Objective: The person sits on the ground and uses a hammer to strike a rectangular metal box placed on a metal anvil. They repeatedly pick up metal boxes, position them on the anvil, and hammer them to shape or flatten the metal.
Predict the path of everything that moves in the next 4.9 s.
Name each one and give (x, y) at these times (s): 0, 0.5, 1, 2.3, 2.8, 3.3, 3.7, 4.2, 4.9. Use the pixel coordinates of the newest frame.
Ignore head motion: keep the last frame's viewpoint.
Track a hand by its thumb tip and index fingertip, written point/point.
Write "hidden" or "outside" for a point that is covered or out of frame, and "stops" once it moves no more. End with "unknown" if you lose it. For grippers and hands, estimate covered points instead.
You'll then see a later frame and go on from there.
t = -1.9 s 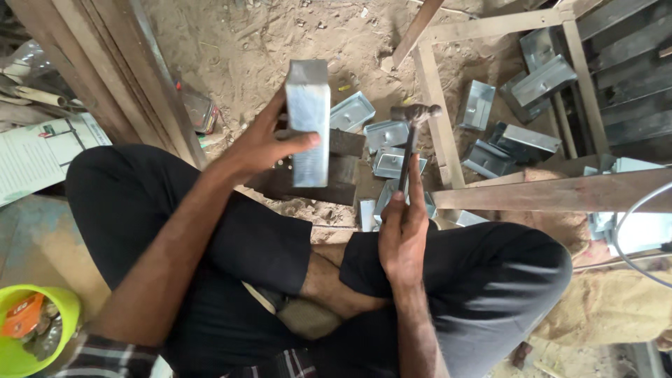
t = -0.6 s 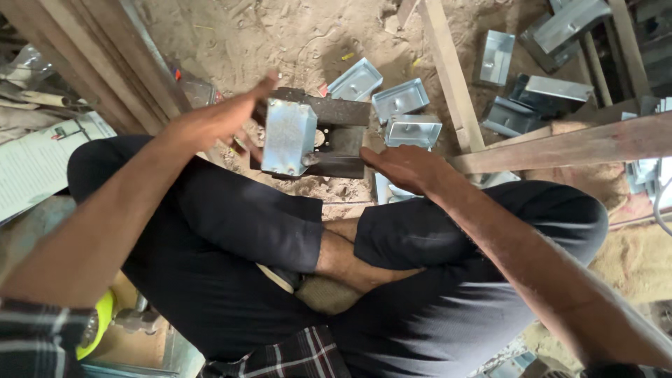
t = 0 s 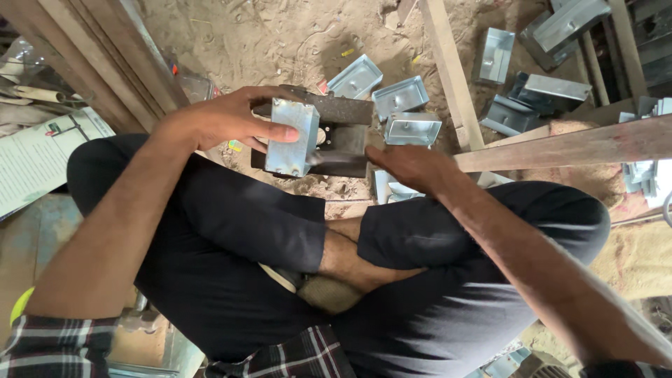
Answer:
ball-peen hammer: (346, 159) (347, 153) (350, 146) (416, 113) (379, 174) (381, 178) (375, 182) (389, 174) (397, 158)
rectangular sheet-metal box: (292, 138) (291, 136) (291, 136) (299, 105) (311, 126) (314, 126) stops
left hand: (292, 137)/(290, 98) (294, 137)/(298, 100) (294, 138)/(296, 98) (300, 127)/(294, 47) (299, 168)/(326, 87) (298, 167)/(320, 82) (299, 167)/(321, 82) (298, 169)/(324, 87) (303, 168)/(326, 87)
right hand: (380, 160)/(375, 155) (380, 158)/(379, 156) (386, 153)/(378, 149) (451, 143)/(454, 129) (414, 224)/(400, 184) (404, 231)/(387, 194) (398, 233)/(381, 194) (404, 223)/(395, 186) (410, 206)/(404, 171)

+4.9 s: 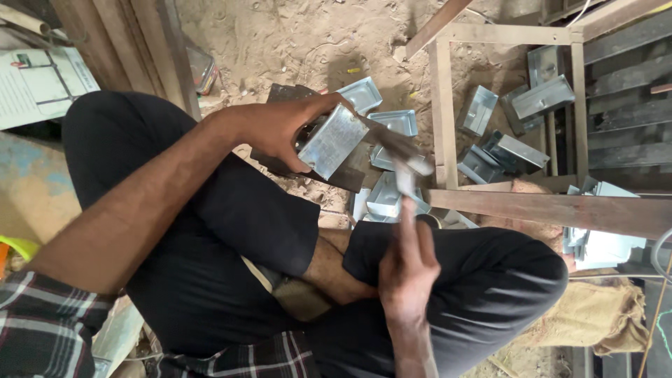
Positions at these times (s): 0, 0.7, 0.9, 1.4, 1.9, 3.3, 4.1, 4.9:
ball-peen hammer: (405, 187) (459, 183) (471, 184) (402, 156) (363, 141) (397, 161) (397, 163) (386, 167)
rectangular sheet-metal box: (332, 141) (333, 165) (354, 166) (325, 119) (327, 123) (314, 131) (314, 137) (285, 138)
left hand: (308, 174)/(349, 104) (310, 190)/(345, 136) (332, 189)/(341, 145) (332, 140)/(313, 118) (330, 143)/(313, 121) (341, 145)/(333, 86) (327, 142)/(365, 138) (292, 118)/(302, 129)
right hand: (404, 232)/(412, 201) (425, 225)/(460, 200) (435, 224)/(471, 202) (400, 211)/(412, 174) (375, 202)/(375, 155) (391, 187)/(406, 155) (380, 188)/(402, 156) (380, 189)/(402, 164)

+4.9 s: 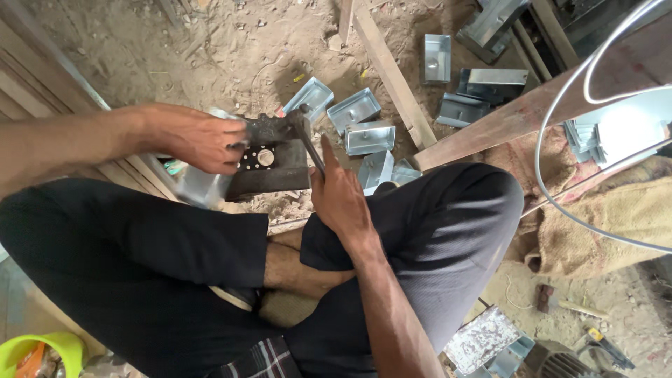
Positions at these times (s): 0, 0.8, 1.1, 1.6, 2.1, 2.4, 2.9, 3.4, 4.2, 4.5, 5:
ball-peen hammer: (312, 149) (273, 115) (269, 102) (284, 95) (290, 90) (294, 124) (299, 114) (283, 129) (289, 146) (314, 145) (296, 187)
rectangular sheet-metal box: (210, 163) (252, 157) (255, 158) (261, 156) (265, 152) (267, 147) (255, 146) stops
left hand: (208, 142)/(223, 148) (265, 162)/(231, 148) (262, 158)/(258, 153) (265, 154)/(248, 148) (265, 150)/(244, 152) (268, 143)/(244, 146) (244, 146)/(246, 140) (246, 144)/(244, 141) (245, 141)/(251, 148) (247, 140)/(250, 153) (246, 142)/(255, 148)
right hand: (313, 173)/(328, 140) (294, 159)/(284, 113) (298, 160)/(278, 120) (303, 157)/(289, 115) (303, 152)/(290, 109) (305, 169)/(308, 125) (299, 159)/(309, 137) (280, 174)/(289, 155) (284, 196)/(298, 168) (302, 201)/(312, 185) (301, 231)/(314, 206)

